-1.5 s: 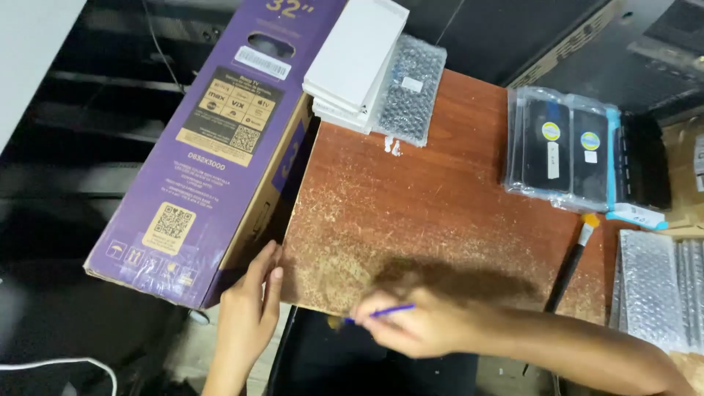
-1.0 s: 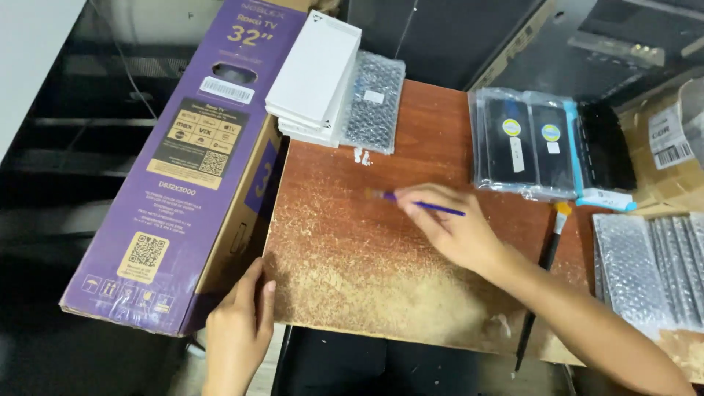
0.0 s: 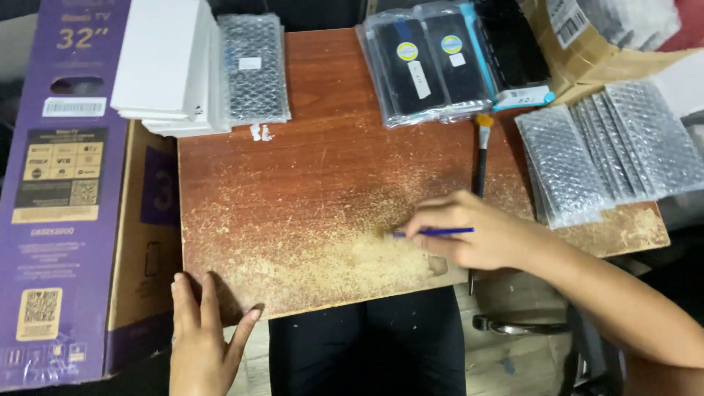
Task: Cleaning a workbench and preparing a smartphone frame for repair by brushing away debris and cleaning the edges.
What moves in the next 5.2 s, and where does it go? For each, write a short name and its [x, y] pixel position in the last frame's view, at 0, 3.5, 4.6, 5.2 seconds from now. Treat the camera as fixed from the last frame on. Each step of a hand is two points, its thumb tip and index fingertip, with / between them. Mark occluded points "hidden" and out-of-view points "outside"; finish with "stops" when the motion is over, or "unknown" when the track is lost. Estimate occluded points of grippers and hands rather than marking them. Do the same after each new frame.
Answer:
small blue-handled paintbrush: [429, 232] [540, 276] [332, 143] [332, 143]
large black-handled paintbrush: [479, 183] hidden [245, 220] [246, 218]
bubble wrap sleeve with small white label: [252, 69] [252, 69] [244, 68] [251, 93]
right hand: [410, 244]/[409, 246] [517, 293]/[517, 301] [259, 139]/[249, 86] [288, 74]/[282, 60]

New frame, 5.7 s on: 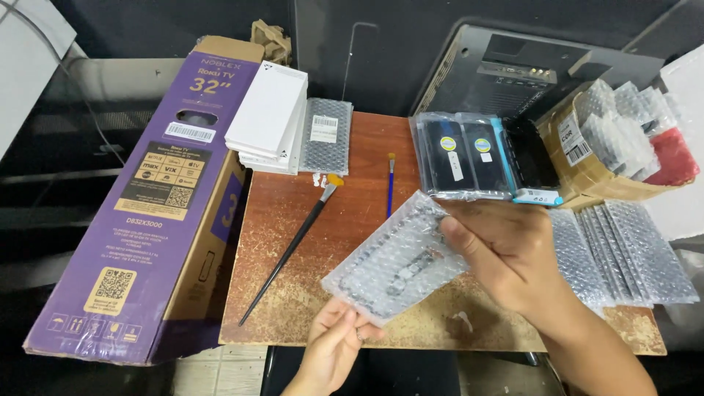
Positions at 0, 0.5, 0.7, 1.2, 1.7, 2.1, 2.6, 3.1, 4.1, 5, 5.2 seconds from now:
bubble wrap sleeve with small white label: [398, 259] [400, 277] [397, 287] [412, 288] [430, 289] [435, 278] [482, 227] [476, 236] stops
smartphone frame with flex cable: [400, 261] [401, 279] [397, 290] [408, 289] [419, 290] [421, 282] [366, 285] [389, 321] [352, 310] [355, 308] [356, 306]
left hand: [351, 307]/[361, 287] [353, 311]/[348, 307] [355, 317]/[354, 304] [354, 318]/[338, 334] [360, 311]/[337, 331] [362, 302]/[343, 323] [328, 302]/[305, 326] [338, 314]/[327, 323] [322, 303]/[331, 286] [333, 310]/[343, 302] [341, 308]/[349, 303]
right hand: [448, 221]/[445, 232] [465, 253]/[470, 266] [456, 268]/[456, 275] [488, 275]/[496, 290] [507, 288]/[509, 300] [518, 287]/[513, 302] [532, 254]/[527, 284] [440, 321]/[435, 294] [420, 329]/[412, 306] [419, 322]/[410, 301] [420, 322]/[411, 302]

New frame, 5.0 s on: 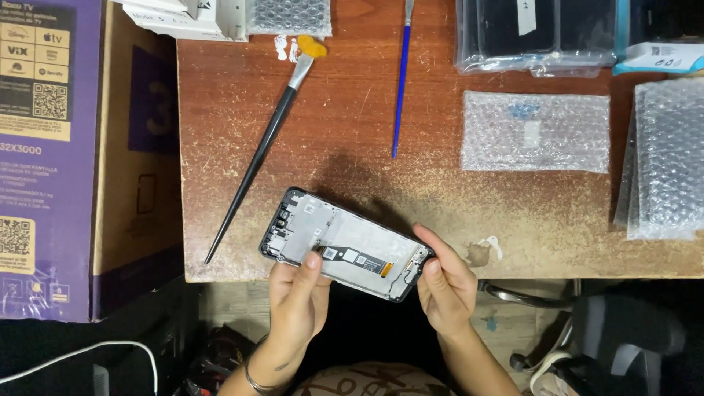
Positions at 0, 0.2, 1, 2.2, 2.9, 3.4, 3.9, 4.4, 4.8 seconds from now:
small blue-handled paintbrush: [401, 75] [401, 75] [401, 75] [398, 98] [419, 148] stops
smartphone frame with flex cable: [345, 245] [347, 245] [331, 268] [345, 286] [375, 314] [387, 335] [400, 339] [402, 343] [403, 345]
left hand: [313, 257]/[329, 241] [321, 259]/[335, 247] [320, 274]/[351, 239] [339, 308]/[349, 269] [355, 292]/[343, 301] [371, 298]/[362, 303] [370, 305]/[375, 289] [367, 311]/[370, 303] [363, 314]/[363, 309]
right hand: [431, 262]/[422, 228] [432, 261]/[423, 228] [394, 282]/[388, 277] [420, 172]/[429, 171] [397, 299]/[418, 315] [405, 307]/[431, 324] [408, 307]/[431, 321] [399, 313]/[426, 323] [395, 317]/[426, 325]

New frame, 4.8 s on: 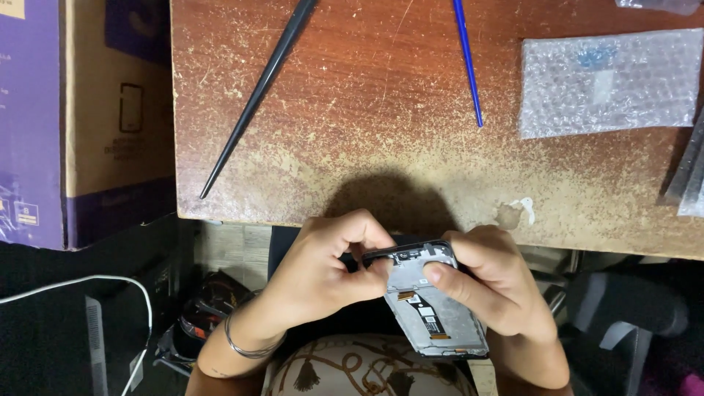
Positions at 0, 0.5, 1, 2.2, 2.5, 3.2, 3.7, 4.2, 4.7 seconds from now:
smartphone frame with flex cable: [430, 301] [439, 296] [439, 297] [432, 283] [433, 279] stops
left hand: [385, 265]/[386, 260] [388, 267]/[379, 251] [385, 255]/[374, 251] [381, 252]/[373, 244] [382, 244]/[362, 254] [380, 246]/[363, 255] [389, 244]/[383, 230] [388, 237]/[378, 230] [389, 238]/[391, 211]
right hand: [427, 271]/[459, 283] [418, 262]/[444, 275] [412, 257]/[437, 273] [409, 245]/[437, 261] [407, 242]/[450, 251] [408, 241]/[434, 256] [413, 238]/[432, 255] [414, 234]/[443, 250] [417, 232]/[441, 251]

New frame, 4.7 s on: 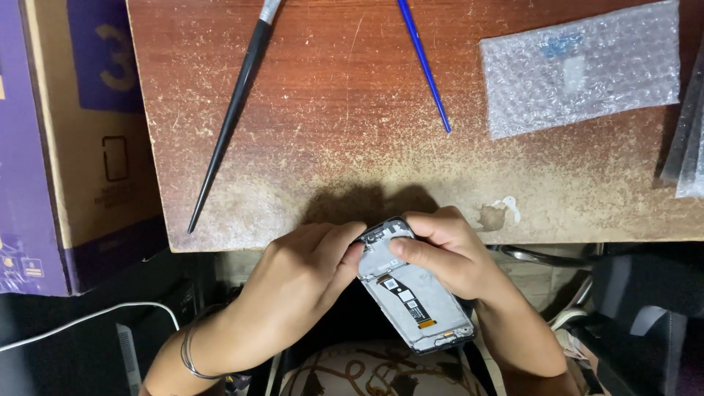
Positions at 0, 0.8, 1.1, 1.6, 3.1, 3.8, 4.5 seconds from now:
left hand: [360, 253]/[360, 226] [363, 262]/[366, 245] [366, 255]/[375, 234] [361, 248]/[355, 222] [356, 243]/[358, 228] [351, 242]/[355, 234] [360, 234]/[360, 221]

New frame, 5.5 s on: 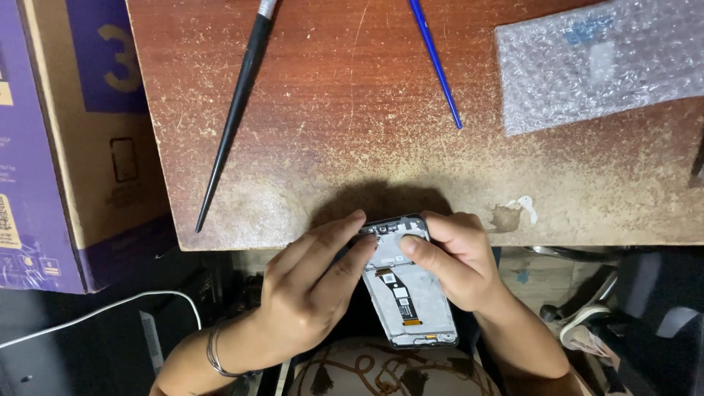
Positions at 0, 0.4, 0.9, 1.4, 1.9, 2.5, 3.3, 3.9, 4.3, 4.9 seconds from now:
smartphone frame with flex cable: [407, 284] [406, 274] [407, 273] [410, 272] [411, 274] [417, 268] [422, 266] [423, 268] [418, 268] [418, 266]
left hand: [354, 255]/[370, 239] [367, 255]/[380, 236] [384, 255]/[383, 237] [389, 253]/[386, 234] [390, 252]/[391, 231] [399, 239]/[402, 224] [407, 235]/[407, 221] [410, 243]/[412, 225] [399, 241]/[404, 224] [392, 246]/[397, 228]
right hand: [403, 240]/[437, 260] [420, 250]/[429, 262] [424, 252]/[425, 251] [427, 254]/[429, 256] [435, 253]/[429, 244] [443, 246]/[434, 238] [444, 247]/[436, 240] [447, 252]/[439, 239] [443, 251]/[437, 243] [439, 248]/[433, 244]

